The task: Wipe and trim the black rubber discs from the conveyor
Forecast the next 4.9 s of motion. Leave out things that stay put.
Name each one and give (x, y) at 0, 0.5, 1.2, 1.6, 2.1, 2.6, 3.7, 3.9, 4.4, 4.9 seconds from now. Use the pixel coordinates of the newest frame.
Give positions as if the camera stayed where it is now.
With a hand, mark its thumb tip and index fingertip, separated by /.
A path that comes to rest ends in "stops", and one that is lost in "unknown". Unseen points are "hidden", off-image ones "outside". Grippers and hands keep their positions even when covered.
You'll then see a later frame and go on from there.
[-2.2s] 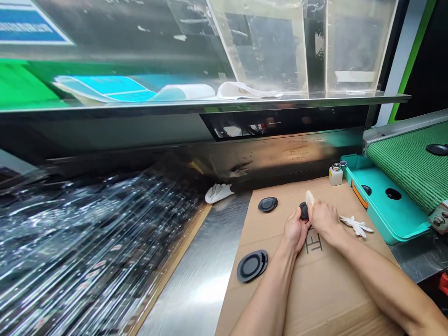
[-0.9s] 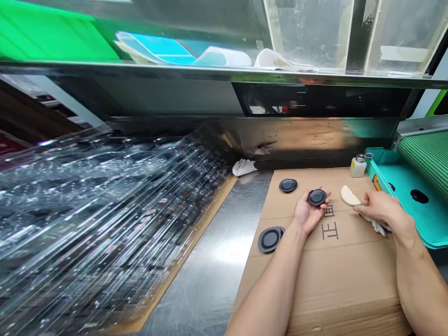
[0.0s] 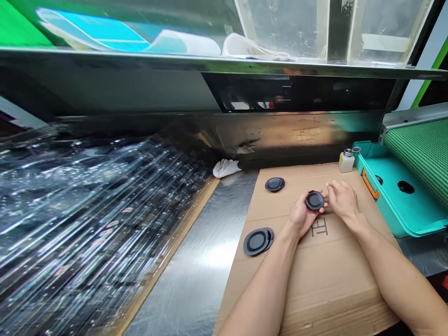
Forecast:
black rubber disc: (314, 200) (311, 204) (319, 212) (319, 213) (321, 214) (320, 212) (314, 206) (318, 210) (317, 208) (313, 205)
small white glove rag: (329, 191) (319, 198) (326, 204) (326, 203) (328, 205) (340, 220) (322, 201) (322, 201) (323, 201) (321, 198)
left hand: (309, 189)/(321, 191) (301, 188)/(320, 200) (309, 187)/(325, 208) (311, 187)/(325, 210) (316, 189)/(327, 213) (311, 187)/(325, 210) (304, 187)/(323, 203) (308, 186)/(325, 206) (307, 186)/(324, 205) (301, 188)/(323, 201)
right hand: (329, 187)/(326, 189) (318, 197)/(316, 199) (322, 202)/(320, 204) (324, 204)/(321, 206) (327, 204)/(324, 208) (328, 205)/(327, 208) (319, 201)/(318, 203) (319, 201)/(318, 205) (320, 201)/(320, 205) (320, 195)/(319, 198)

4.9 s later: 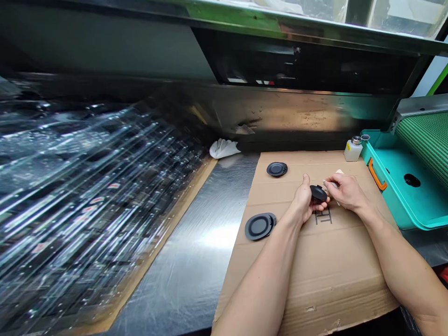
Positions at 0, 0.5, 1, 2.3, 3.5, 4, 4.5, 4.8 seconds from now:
black rubber disc: (318, 193) (324, 198) (314, 189) (316, 190) (328, 201) (325, 199) (316, 191) (314, 185)
small white glove rag: (329, 186) (335, 183) (340, 181) (330, 182) hidden (334, 187) (365, 206) (365, 206)
left hand: (307, 175)/(329, 190) (314, 175)/(332, 192) (302, 177)/(327, 185) (304, 177)/(327, 187) (321, 180)/(332, 196) (317, 181)/(332, 194) (309, 178)/(327, 183) (308, 177)/(317, 173)
right hand: (326, 183)/(325, 187) (323, 183)/(321, 186) (338, 167)/(337, 169) (328, 180)/(325, 180) (329, 193)/(333, 202) (333, 188)/(334, 197) (343, 178)/(346, 183) (331, 182)/(328, 179)

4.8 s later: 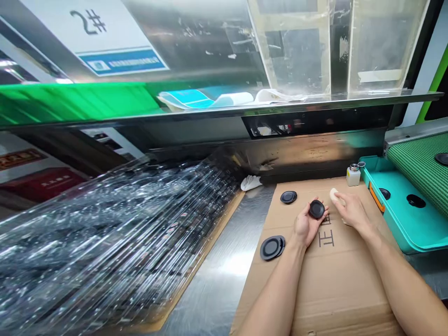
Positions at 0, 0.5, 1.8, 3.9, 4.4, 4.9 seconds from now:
cream half-round sponge: (334, 195) (324, 203) (340, 198) (344, 203) stops
small stack of black discs: (288, 197) (288, 197) (288, 197) (297, 210) outside hidden
left hand: (311, 202)/(318, 199) (308, 201)/(314, 200) (322, 209)/(320, 207) (307, 215)/(306, 210) outside outside
right hand: (332, 205)/(330, 203) (326, 212)/(324, 210) (340, 205)/(341, 201) outside outside outside

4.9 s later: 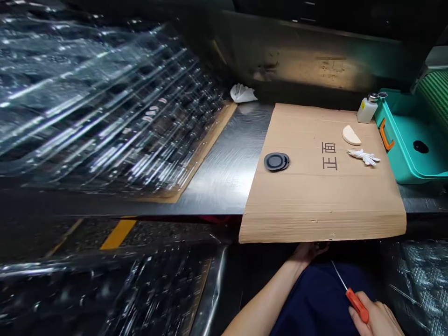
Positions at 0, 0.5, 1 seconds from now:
red-handled trimming tool: (354, 299) (350, 280) (345, 282)
left hand: (321, 233)/(321, 232) (331, 249)/(329, 238) (315, 231)/(319, 230)
right hand: (348, 306)/(352, 311) (348, 285)/(351, 296) (344, 286)/(347, 295)

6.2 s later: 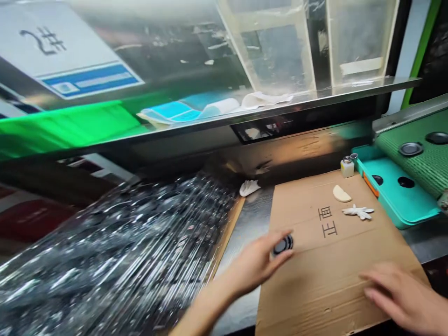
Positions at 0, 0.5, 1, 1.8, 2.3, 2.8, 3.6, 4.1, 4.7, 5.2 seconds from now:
cream half-round sponge: (341, 193) hidden hidden (318, 204) (323, 197) (332, 199) (324, 197) (328, 208) (335, 192) (324, 194)
black rubber disc: (410, 148) (410, 148) (388, 157) (321, 202) (321, 200) (327, 201) (323, 206) stops
left hand: (296, 254)/(301, 234) (388, 194)/(391, 186) (398, 158)/(386, 157) (313, 198)/(319, 191) (316, 196)/(320, 191) (328, 198)/(329, 193) (320, 197)/(328, 194) stops
right hand: (370, 293)/(360, 270) (338, 198)/(338, 195) unknown

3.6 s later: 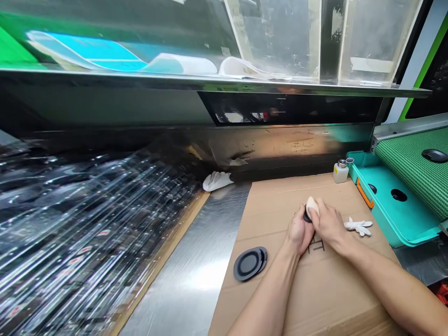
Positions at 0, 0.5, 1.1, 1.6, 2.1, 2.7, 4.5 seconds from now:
cream half-round sponge: (311, 205) (316, 220) (325, 200) (312, 201) (341, 192) (335, 201) hidden
black rubber disc: (307, 215) (309, 212) (312, 214) (308, 214) (315, 216) (318, 218) hidden
black rubber disc: (435, 155) (435, 155) (435, 155) (435, 155) (435, 155) hidden (414, 161)
left hand: (305, 203)/(315, 200) (306, 204)/(316, 203) (302, 205)/(312, 204) (305, 204)/(314, 201) (328, 216)/(310, 195) (332, 220)/(315, 197) (420, 166)/(412, 155)
right hand: (313, 209)/(314, 202) (317, 215)/(314, 213) (319, 207)/(320, 201) (311, 211)/(314, 205) (341, 191)/(344, 188) (335, 198)/(338, 197) (336, 202)/(336, 203)

